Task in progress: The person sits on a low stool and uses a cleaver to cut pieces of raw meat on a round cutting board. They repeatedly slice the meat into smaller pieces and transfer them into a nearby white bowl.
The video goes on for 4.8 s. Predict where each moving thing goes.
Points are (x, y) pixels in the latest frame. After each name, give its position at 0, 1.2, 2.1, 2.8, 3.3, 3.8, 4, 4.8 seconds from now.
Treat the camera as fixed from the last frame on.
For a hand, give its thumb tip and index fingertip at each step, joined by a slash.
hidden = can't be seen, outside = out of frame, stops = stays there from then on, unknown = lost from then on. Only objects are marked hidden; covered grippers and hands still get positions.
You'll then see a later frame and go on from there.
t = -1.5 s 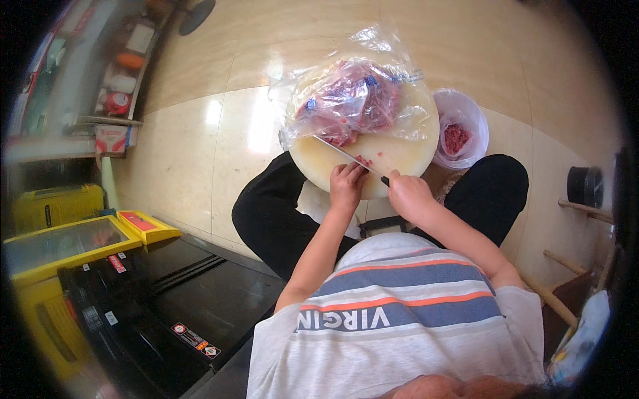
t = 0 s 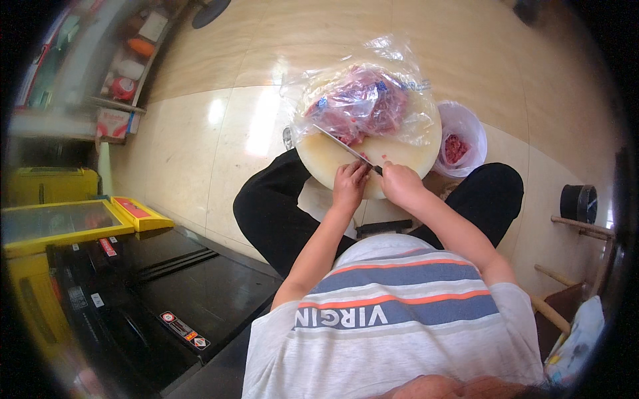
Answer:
steel cleaver: (344, 146) (363, 158) (360, 157) (337, 150) (356, 162) (338, 152) (333, 148) (352, 153)
right hand: (384, 177)/(391, 175) (398, 188)/(405, 186) (394, 187)/(402, 184) (378, 176)/(383, 175) (393, 192)/(401, 190) (378, 183)/(383, 180) (373, 176)/(377, 172) (386, 181)/(393, 178)

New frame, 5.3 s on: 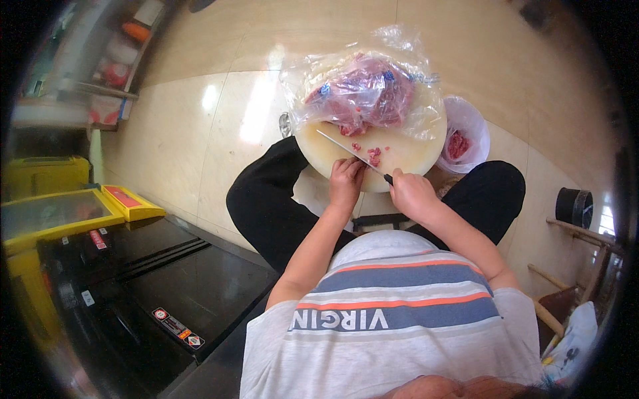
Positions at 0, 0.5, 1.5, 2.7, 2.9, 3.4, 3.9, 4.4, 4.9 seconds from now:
steel cleaver: (351, 153) (335, 142) (330, 132) (357, 156) (345, 148) (359, 150) (360, 148) (348, 151) (359, 154)
left hand: (362, 170)/(362, 163) (360, 167)/(361, 161) (361, 163)/(361, 155) (356, 166)/(355, 159) (358, 167)/(358, 161) (355, 168)/(351, 160) (353, 166)/(348, 157) (356, 167)/(356, 162) (349, 166)/(348, 158)
right hand: (395, 185)/(400, 183) (376, 168)/(380, 164) (367, 159)/(376, 156) (397, 185)/(405, 182) (385, 177)/(392, 173) (395, 179)/(403, 177) (398, 180)/(405, 179) (389, 182)/(395, 180) (396, 184)/(403, 182)

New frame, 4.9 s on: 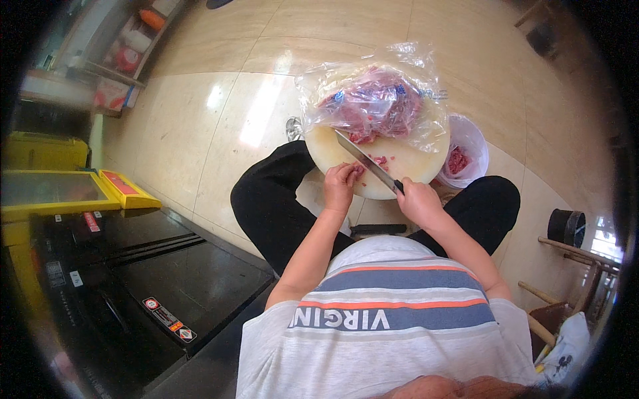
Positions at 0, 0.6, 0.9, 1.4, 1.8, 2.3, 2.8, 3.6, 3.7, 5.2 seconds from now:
steel cleaver: (365, 161) (349, 153) (364, 162) (339, 152) (364, 162) (338, 154) (358, 169) (357, 165) (356, 167) (376, 162)
left hand: (354, 172)/(353, 165) (355, 174)/(355, 167) (356, 175)/(355, 169) (354, 176)/(357, 169) (353, 175)/(354, 169) (353, 177)/(356, 170) (353, 176)/(354, 171) (352, 176)/(353, 173) (352, 176)/(353, 173) (341, 125)/(355, 121)
right hand: (399, 192)/(406, 190) (382, 182)/(390, 179) (399, 194)/(406, 192) (378, 182)/(384, 177) (400, 195)/(407, 192) (376, 182)/(384, 178) (396, 198)/(405, 196) (394, 197)/(401, 195) (393, 198)/(401, 195) (382, 196)/(380, 192)

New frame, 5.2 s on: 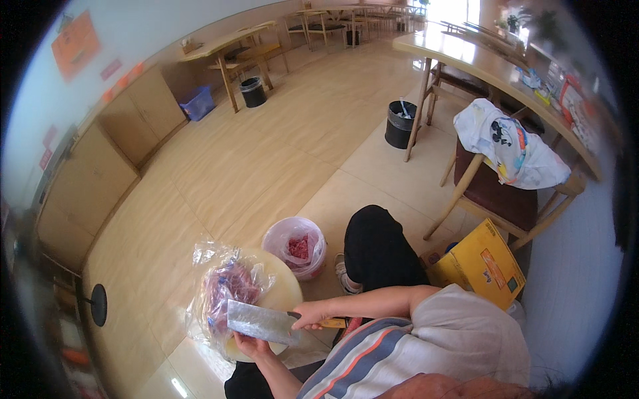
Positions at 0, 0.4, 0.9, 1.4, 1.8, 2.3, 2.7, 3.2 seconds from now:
steel cleaver: (265, 323) (265, 322) (265, 322) (276, 297) (304, 301) (295, 317) (285, 330) (273, 249)
bunch of diced raw meat: (270, 323) (270, 323) (270, 323) (270, 323) (270, 323) (270, 324) (247, 330) (273, 287)
left hand: (233, 329)/(235, 319) (234, 329)/(236, 320) (240, 331)/(244, 321) (252, 330)/(254, 327) (262, 329)/(262, 328) (273, 325)/(262, 324) (260, 331)/(251, 331) (259, 283)/(265, 282)
right hand: (293, 330)/(291, 329) (293, 330)/(292, 330) (294, 329)/(293, 328) (309, 309)/(311, 306) (331, 309)/(336, 306) (323, 325)/(327, 324) (319, 333)/(321, 326) (309, 264)/(313, 264)

